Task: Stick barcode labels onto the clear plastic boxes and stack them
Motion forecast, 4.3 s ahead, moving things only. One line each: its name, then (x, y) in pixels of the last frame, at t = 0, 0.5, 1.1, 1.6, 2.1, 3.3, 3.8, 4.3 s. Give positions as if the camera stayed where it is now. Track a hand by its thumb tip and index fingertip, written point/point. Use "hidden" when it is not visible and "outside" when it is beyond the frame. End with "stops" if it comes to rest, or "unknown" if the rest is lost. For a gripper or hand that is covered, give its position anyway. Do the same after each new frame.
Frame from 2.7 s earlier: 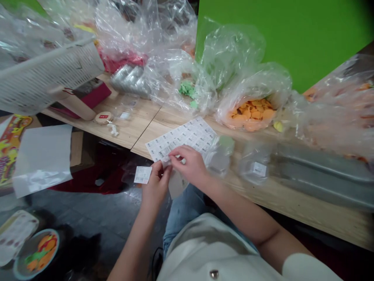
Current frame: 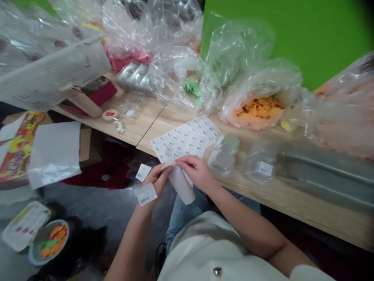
barcode label sheet: (179, 173) (180, 175) (182, 177) (183, 160) (176, 153) (166, 152) (164, 147) (165, 156)
white barcode label: (146, 194) (139, 199) (128, 206) (132, 203) (134, 209) (130, 229) (130, 220) (130, 211)
white barcode label: hidden (145, 186) (140, 187) (141, 179) (145, 185) (135, 201) (141, 194) (146, 188)
white barcode label: hidden hidden hidden (143, 196) (151, 202) hidden hidden (136, 234)
right hand: (179, 163)/(176, 163) (143, 225)/(142, 210) (186, 149)/(182, 155) (152, 218)/(149, 202) (181, 160)/(178, 161) (176, 168)/(180, 149) (182, 161)/(177, 161) (193, 147)/(189, 152)

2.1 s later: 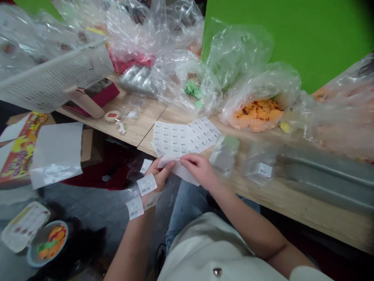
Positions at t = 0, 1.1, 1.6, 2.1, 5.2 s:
barcode label sheet: (177, 153) (167, 152) (165, 147) (167, 155) (169, 148)
white barcode label: (135, 208) (131, 227) (131, 218) (132, 209) (105, 238)
white barcode label: (147, 184) (136, 199) (142, 193) (147, 187) (117, 192)
white barcode label: (152, 201) hidden hidden (137, 232) (110, 212)
left hand: (176, 163)/(173, 158) (160, 158)/(163, 151) unknown
right hand: (182, 160)/(179, 161) (177, 167)/(181, 149) (183, 161)/(178, 161) (193, 148)/(190, 152) (186, 148)/(193, 135)

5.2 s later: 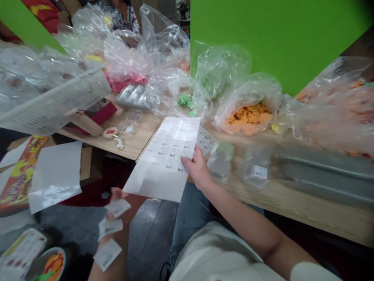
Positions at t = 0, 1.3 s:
barcode label sheet: (166, 158) (168, 166)
white barcode label: (107, 254) (117, 206)
white barcode label: (117, 207) (138, 186)
white barcode label: (111, 227) (121, 231)
left hand: (119, 179)/(145, 175) (167, 174)/(171, 169)
right hand: (182, 157)/(188, 144) (172, 172)/(171, 171)

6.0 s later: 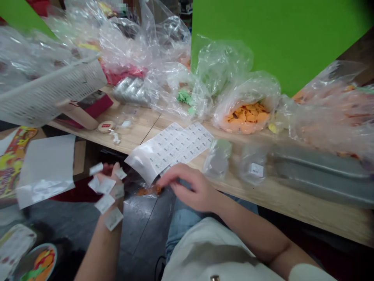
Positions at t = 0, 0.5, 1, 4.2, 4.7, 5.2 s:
barcode label sheet: (157, 153) (155, 161) (148, 163) (159, 158) (164, 154) (164, 154)
white barcode label: hidden hidden (142, 228) (123, 229) (178, 209) (179, 197)
white barcode label: hidden hidden (143, 208) (138, 208) (187, 201) (189, 190)
white barcode label: hidden hidden (146, 250) (130, 251) (183, 231) (181, 211)
white barcode label: hidden hidden hidden (171, 182) (229, 182) (222, 161)
white barcode label: hidden hidden hidden (155, 171) (215, 178) (203, 164)
white barcode label: hidden hidden hidden hidden (199, 180) (190, 171)
right hand: (175, 186)/(161, 185) (161, 187)/(156, 172) (158, 178)/(158, 180) (190, 163)/(184, 158) (230, 181)/(234, 164) (228, 158)/(230, 151)

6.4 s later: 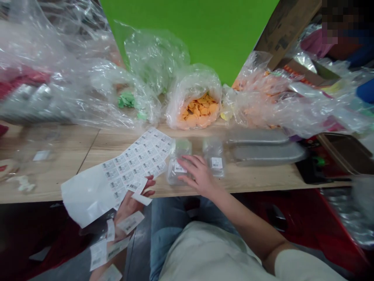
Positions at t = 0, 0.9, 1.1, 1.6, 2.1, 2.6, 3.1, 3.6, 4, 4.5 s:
clear plastic box: (180, 161) (220, 154) (220, 155) (218, 153) stops
white barcode label: (98, 254) (123, 229) (123, 269) outside (130, 229) (146, 229) (138, 232) (139, 222) (143, 217) (117, 231)
white barcode label: (110, 230) (125, 206) (137, 216) (135, 207) (142, 204) (158, 206) (151, 207) (149, 200) (155, 194) (130, 204)
white barcode label: (110, 274) hidden hidden hidden (136, 256) (150, 252) (141, 255) (143, 245) (146, 242) (121, 263)
white barcode label: (181, 167) (219, 160) (220, 162) hidden hidden hidden (218, 163) stops
white barcode label: (140, 186) hidden hidden (183, 164) (207, 161) (198, 162) (179, 170) (179, 170) (180, 169) (181, 176)
white barcode label: hidden hidden hidden hidden (163, 194) (166, 170) (160, 172) (153, 164) hidden hidden
white barcode label: hidden hidden hidden hidden hidden (149, 186) (143, 189) (145, 182) (147, 177) hidden
left hand: (138, 191)/(151, 181) (122, 186)/(155, 168) (144, 189)/(163, 171) (144, 180)/(150, 170) (169, 174)/(165, 165) (178, 177)/(172, 167) (172, 182)/(166, 171) (174, 173)/(163, 161) (177, 173)/(168, 168) (171, 176)/(164, 160)
right hand: (180, 178)/(177, 161) (223, 169)/(220, 156) (218, 164)/(215, 156) (186, 159)/(185, 159) (215, 160)/(211, 155) (201, 158)/(199, 153) (180, 163)/(177, 147) (178, 165)/(174, 146) (184, 163)/(183, 147) (177, 195)/(178, 162)

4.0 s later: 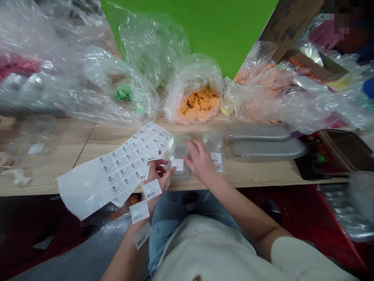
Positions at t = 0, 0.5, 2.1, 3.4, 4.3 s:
clear plastic box: (179, 157) (179, 160) (213, 151) hidden hidden
clear plastic box: hidden hidden (179, 156) (220, 150) (213, 152)
white barcode label: (140, 212) (111, 226) hidden (127, 215) hidden
white barcode label: (152, 189) (125, 200) hidden (156, 179) hidden
white barcode label: (142, 236) (115, 257) hidden (131, 240) hidden
white barcode label: (178, 165) (178, 172) (216, 158) hidden hidden
white barcode label: hidden hidden (178, 164) (224, 155) (216, 158)
left hand: (175, 168)/(166, 163) (167, 172)/(161, 155) unknown
right hand: (182, 158)/(181, 142) (174, 191)/(175, 157) (179, 161)/(177, 145) (224, 162)/(222, 145) (157, 182)/(158, 183)

